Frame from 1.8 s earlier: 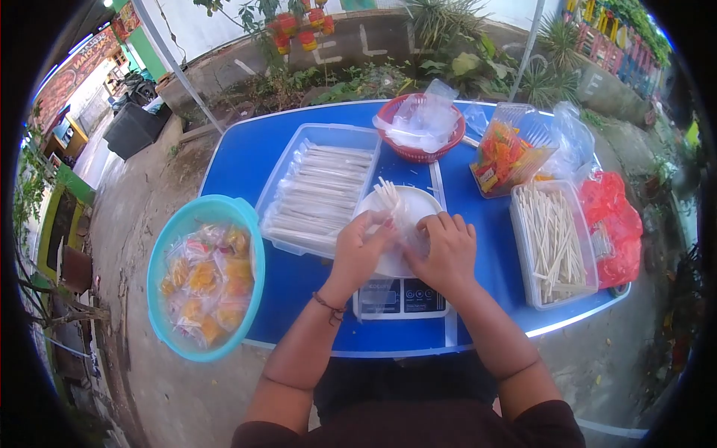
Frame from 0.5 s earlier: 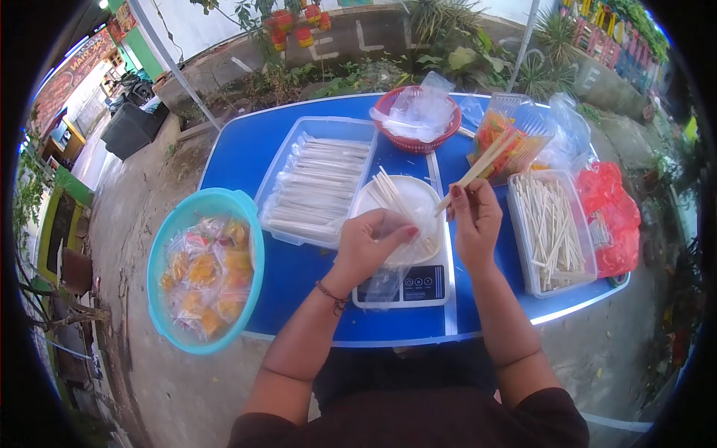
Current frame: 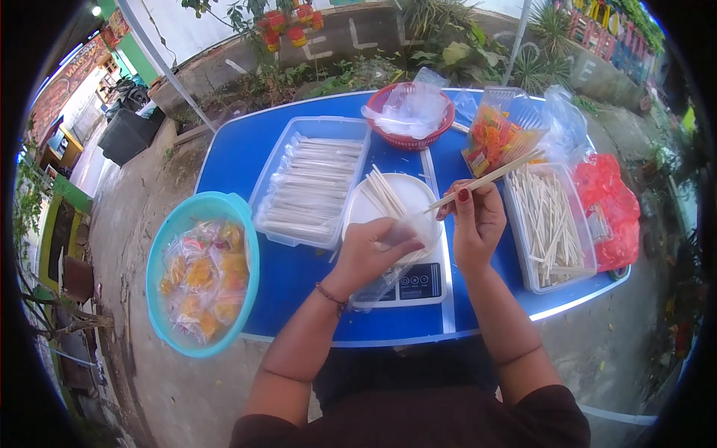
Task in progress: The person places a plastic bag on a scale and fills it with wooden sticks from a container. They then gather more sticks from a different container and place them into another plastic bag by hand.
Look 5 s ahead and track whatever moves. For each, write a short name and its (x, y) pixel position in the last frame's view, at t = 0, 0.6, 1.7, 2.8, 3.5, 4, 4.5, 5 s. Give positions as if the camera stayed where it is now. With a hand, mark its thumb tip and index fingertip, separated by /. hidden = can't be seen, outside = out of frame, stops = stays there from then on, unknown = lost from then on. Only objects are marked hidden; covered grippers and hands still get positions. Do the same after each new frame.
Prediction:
clear plastic bag: (390, 262) (388, 262) (389, 256) (378, 250) (379, 252) (383, 255) (385, 265) (386, 271)
bunch of pale wooden sticks: (482, 181) (464, 179) (435, 207) (394, 198) (388, 192) (399, 193) (467, 176) (474, 182)
left hand: (416, 248)/(406, 237) (414, 246)/(408, 236) (399, 227)/(408, 230) (368, 198)/(376, 198) (371, 200)/(380, 197) (387, 215)/(392, 211) (408, 237)/(405, 229) (419, 251)/(407, 243)
right hand: (464, 193)/(460, 192) (445, 196)/(441, 196) (441, 191)/(449, 158) (413, 222)/(424, 223) (409, 218)/(417, 219) (409, 218)/(411, 216) (454, 187)/(452, 187) (458, 195)/(455, 195)

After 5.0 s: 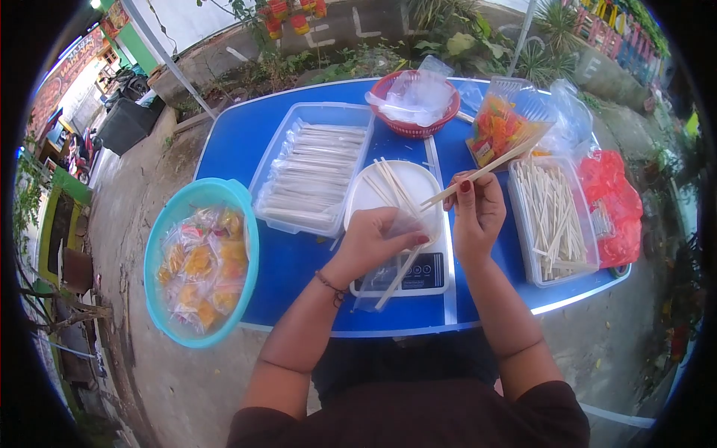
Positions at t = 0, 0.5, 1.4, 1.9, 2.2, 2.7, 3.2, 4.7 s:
clear plastic bag: (389, 260) (390, 259) (386, 253) (385, 244) (393, 224) (368, 196) (388, 199) (414, 234)
bunch of pale wooden sticks: (482, 171) (461, 170) (438, 196) (395, 248) (405, 224) (381, 200) (398, 199) (486, 166)
left hand: (423, 240)/(410, 232) (421, 237)/(410, 229) (405, 214)/(413, 218) (394, 203)/(402, 199) (394, 208)/(400, 202) (363, 183)/(375, 180) (385, 198)/(399, 195) (417, 239)/(414, 224)
right hand: (465, 184)/(461, 183) (445, 184)/(443, 186) (450, 178)/(472, 143) (417, 205)/(416, 193) (435, 188)/(436, 177) (413, 211)/(422, 213) (418, 199)/(423, 195) (490, 168)/(481, 167)

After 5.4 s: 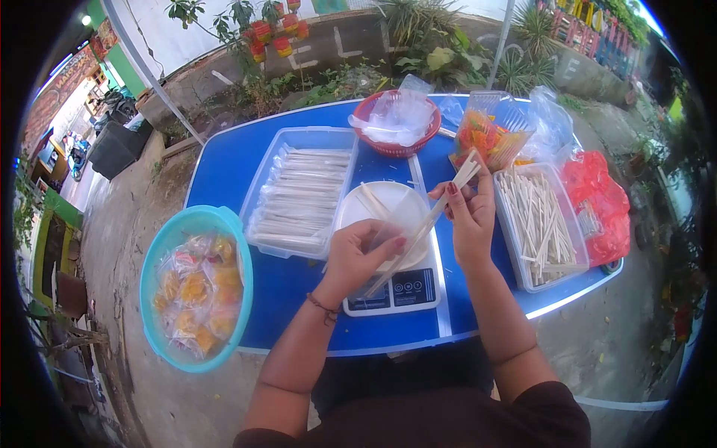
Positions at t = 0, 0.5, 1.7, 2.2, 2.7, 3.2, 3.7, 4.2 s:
clear plastic bag: (398, 243) (393, 239) (334, 203) (333, 203) (336, 204) (340, 205) (377, 210) (405, 232)
bunch of pale wooden sticks: (437, 211) (400, 248) (349, 210) (349, 209) (352, 209) (354, 209) (385, 217) (418, 240)
left hand: (398, 243)/(397, 233) (389, 230)/(393, 228) (335, 205)/(351, 211) (334, 206)/(349, 208) (336, 206)/(351, 209) (337, 205)/(351, 206) (371, 218)/(379, 222) (402, 243)/(399, 232)
right hand: (451, 186)/(466, 155) (431, 201)/(425, 183) (390, 239)/(397, 236) (390, 238)/(392, 231) (390, 242)/(396, 235) (397, 224)/(402, 217) (399, 224)/(401, 218) (478, 180)/(475, 178)

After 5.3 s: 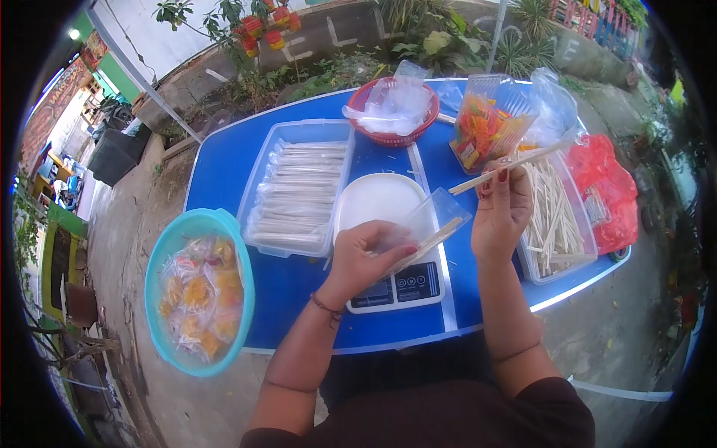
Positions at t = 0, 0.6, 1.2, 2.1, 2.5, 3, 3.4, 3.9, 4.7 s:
clear plastic bag: (419, 235) (412, 232) (400, 225) (378, 197) (357, 195) (347, 191) (369, 193) (371, 196) (380, 192)
bunch of pale wooden sticks: (426, 244) (439, 218) (414, 230) (392, 196) (372, 195) (362, 194) (384, 198) (382, 203) (390, 197)
left hand: (412, 251)/(406, 236) (406, 243)/(402, 231) (400, 236)/(397, 226) (373, 220)/(368, 209) (363, 212)/(358, 203) (353, 208)/(348, 199) (371, 216)/(364, 202) (376, 220)/(368, 204) (378, 219)/(378, 205)
right hand: (501, 172)/(495, 168) (469, 177)/(451, 162) (443, 186)/(440, 164) (388, 237)/(396, 228) (394, 240)/(396, 232) (409, 226)/(414, 206) (399, 227)/(405, 209) (401, 218)/(403, 212) (404, 215)/(406, 207)

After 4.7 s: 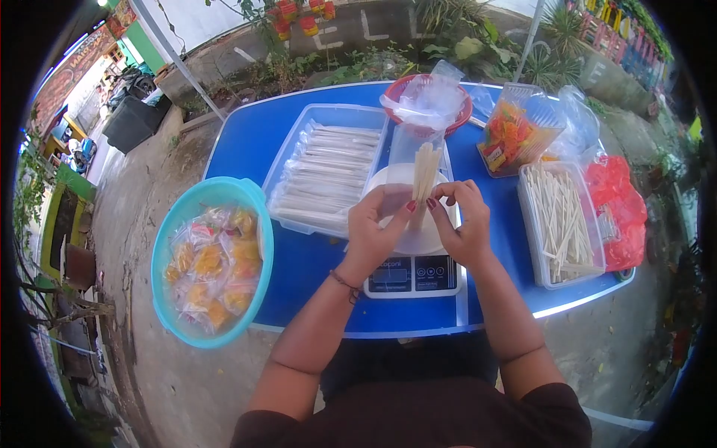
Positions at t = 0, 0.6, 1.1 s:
clear plastic bag: (414, 179) (426, 173) (446, 175)
bunch of pale wooden sticks: (423, 185) (435, 185) (452, 189)
left hand: (410, 205)/(411, 192) (411, 207)/(408, 190) (421, 222)/(420, 199)
right hand: (435, 204)/(438, 196) (424, 212)/(431, 192) (447, 192)/(447, 184)

